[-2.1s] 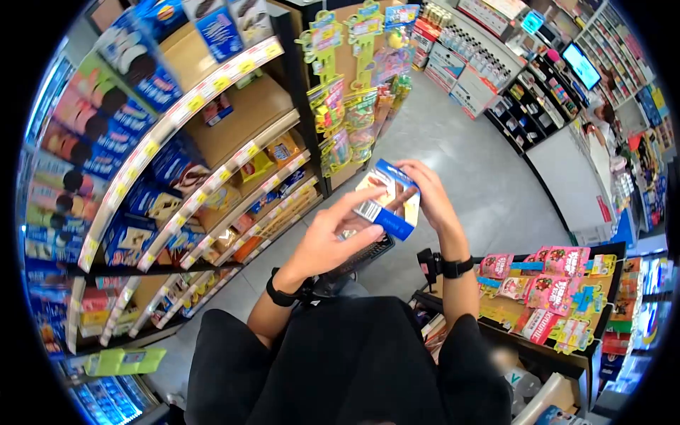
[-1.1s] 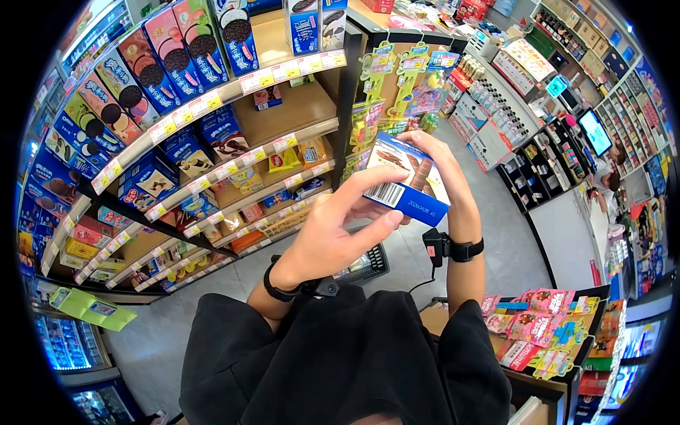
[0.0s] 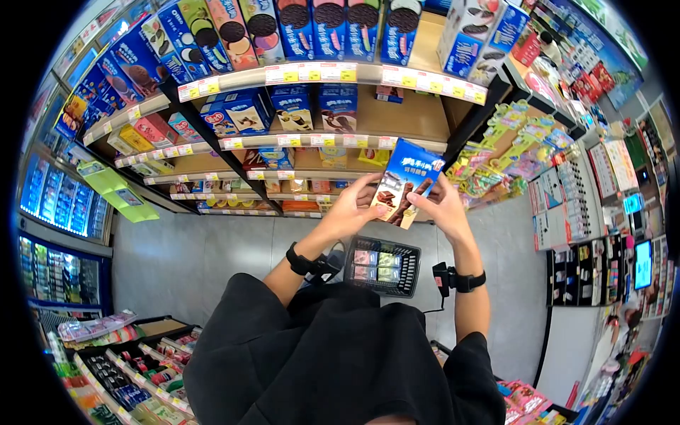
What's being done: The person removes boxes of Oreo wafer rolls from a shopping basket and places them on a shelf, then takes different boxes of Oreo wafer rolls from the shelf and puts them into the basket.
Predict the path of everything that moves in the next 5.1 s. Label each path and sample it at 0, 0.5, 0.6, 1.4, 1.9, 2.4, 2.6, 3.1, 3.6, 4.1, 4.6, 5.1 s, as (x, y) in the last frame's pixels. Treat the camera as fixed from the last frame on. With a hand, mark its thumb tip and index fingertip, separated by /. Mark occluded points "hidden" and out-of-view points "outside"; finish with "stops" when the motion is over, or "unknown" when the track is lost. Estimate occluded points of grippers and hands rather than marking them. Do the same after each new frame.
blue and pink Oreo wafer roll box: (389, 93) (389, 93) (389, 93) (389, 93) (389, 93) (389, 93) (389, 93) (389, 93) (406, 105) (429, 122) (450, 212) (455, 230)
left hand: (388, 209)/(382, 175) (327, 144)/(314, 122) (327, 136)/(310, 114) (332, 125)/(318, 111) (333, 121)/(324, 122) (333, 122)/(325, 121) (333, 123)/(325, 115) (349, 173)/(345, 157) (347, 186)/(352, 171) (387, 172)/(390, 171) (438, 207)/(437, 207) (442, 223)/(440, 218)
right hand: (411, 196)/(418, 168) (404, 97)/(410, 89) (399, 93)/(405, 86) (406, 99)/(409, 90) (407, 99)/(409, 90) (406, 102)/(408, 92) (404, 101)/(405, 91) (404, 123)/(407, 111) (381, 71)/(386, 66) (418, 145)/(439, 128) (451, 246)/(475, 219) (458, 265)/(483, 237)

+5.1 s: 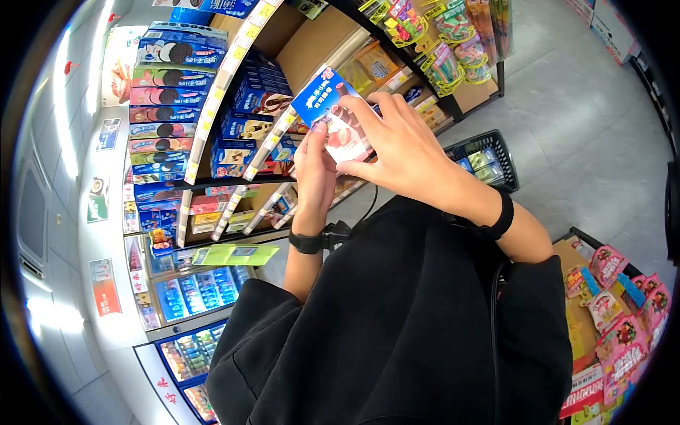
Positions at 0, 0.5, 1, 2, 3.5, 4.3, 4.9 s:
blue and pink Oreo wafer roll box: (334, 119) (284, 99) (261, 98) (282, 55) (282, 61) stops
left hand: (319, 126)/(332, 117) (256, 99)/(249, 74) (235, 108)/(272, 87) (278, 147)/(280, 130) (315, 124)/(324, 111) (455, 174)/(453, 169) (460, 171)/(459, 163)
right hand: (351, 158)/(349, 101) (314, 96)/(313, 51) (268, 52)/(281, 70) (294, 46)/(293, 33) (324, 55)/(312, 41) (468, 183)/(470, 181) (460, 172)/(469, 172)

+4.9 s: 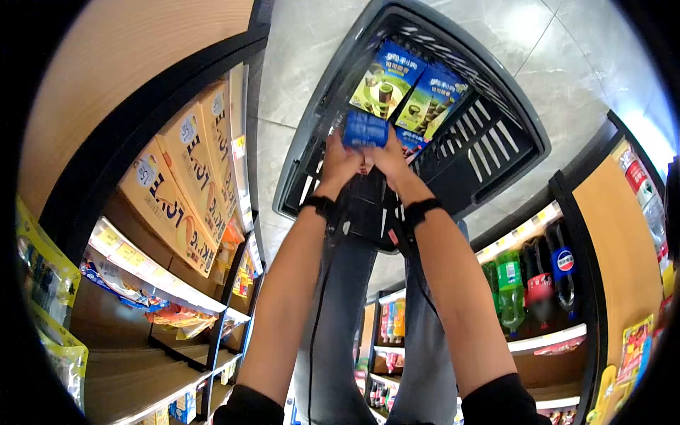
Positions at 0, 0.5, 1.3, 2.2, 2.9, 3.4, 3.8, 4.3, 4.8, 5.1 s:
stack of blue and pink Oreo wafer roll boxes: (369, 133) (406, 155) (399, 155) hidden hidden hidden hidden hidden hidden hidden
left hand: (360, 149)/(343, 127) (400, 171)/(388, 143) (401, 185)/(379, 139) unknown
right hand: (362, 145)/(377, 121) (401, 167)/(432, 147) (391, 175)/(423, 131) unknown

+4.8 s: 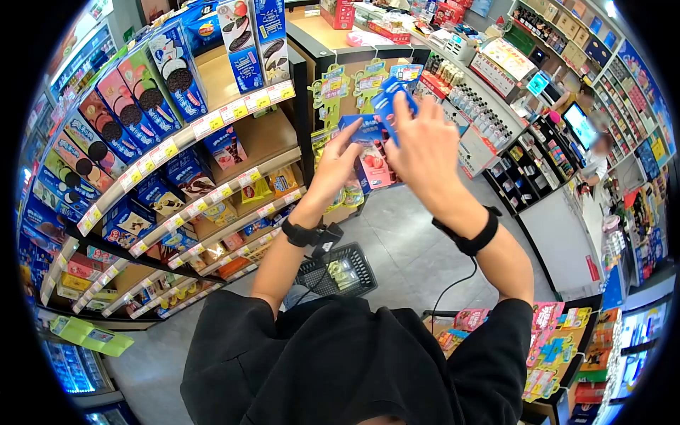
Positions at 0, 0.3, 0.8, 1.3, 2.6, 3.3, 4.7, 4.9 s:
stack of blue and pink Oreo wafer roll boxes: (380, 143) (403, 135) (352, 135) (363, 121) (329, 163) (278, 192) (247, 157) (246, 149)
left hand: (358, 145)/(361, 123) (345, 132)/(362, 124) (321, 115)/(352, 109) (319, 100)/(343, 94) (303, 160)/(306, 133) (282, 202)/(269, 181) (234, 146)/(241, 144) (235, 138)/(239, 139)
right hand: (396, 133)/(406, 99) (368, 136)/(368, 112) (332, 142)/(331, 91) (371, 175)/(370, 102) (356, 213)/(363, 143) (290, 212)/(292, 148) (257, 120)/(250, 133) (247, 117)/(249, 132)

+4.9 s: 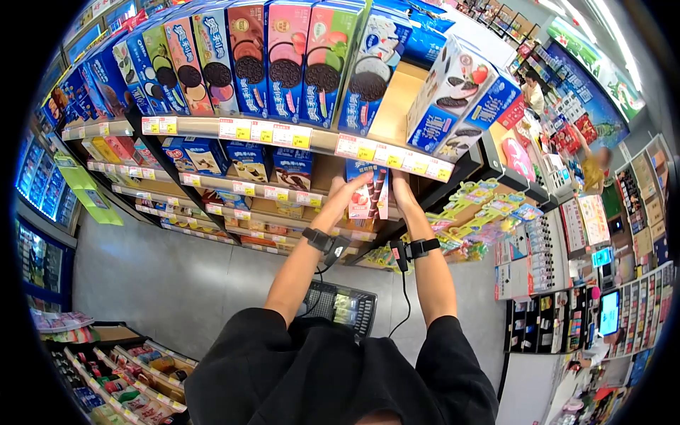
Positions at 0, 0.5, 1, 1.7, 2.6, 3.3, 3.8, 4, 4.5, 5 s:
stack of blue and pink Oreo wafer roll boxes: (368, 189) (365, 184) (361, 186) (348, 183) stops
left hand: (368, 176)/(368, 174) (371, 177)/(357, 157) (340, 158)/(349, 159) (324, 156)/(340, 160) (322, 155)/(336, 154) stops
right hand: (390, 161)/(378, 170) (395, 163)/(376, 163) (391, 171)/(373, 171) (376, 161)/(355, 162) (379, 165)/(362, 161) (385, 165)/(369, 161) (383, 167)/(369, 163) (385, 166)/(371, 162) (384, 164)/(369, 159) (382, 166)/(364, 169)

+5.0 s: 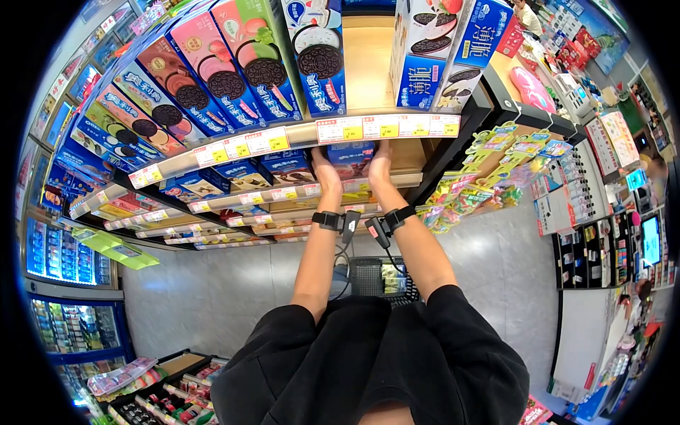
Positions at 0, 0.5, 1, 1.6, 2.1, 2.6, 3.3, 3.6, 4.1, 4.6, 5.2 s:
left hand: (312, 144)/(325, 134) (311, 145)/(323, 135) (310, 149)/(321, 139) (310, 150)/(322, 139) (316, 137)/(332, 130) (319, 135)/(344, 145) (316, 139)/(325, 136) (315, 137)/(326, 131) (313, 154)/(318, 143) (342, 246)/(346, 238) (305, 247)/(306, 233)
right hand: (383, 134)/(366, 141) (388, 136)/(372, 132) (386, 149)/(378, 138) (368, 170)/(382, 144) (353, 162)/(371, 133) (351, 158)/(357, 155) (351, 167)/(354, 149) (354, 169)/(361, 146) (384, 153)/(396, 139) (380, 109)/(388, 101) (384, 93)/(392, 88)

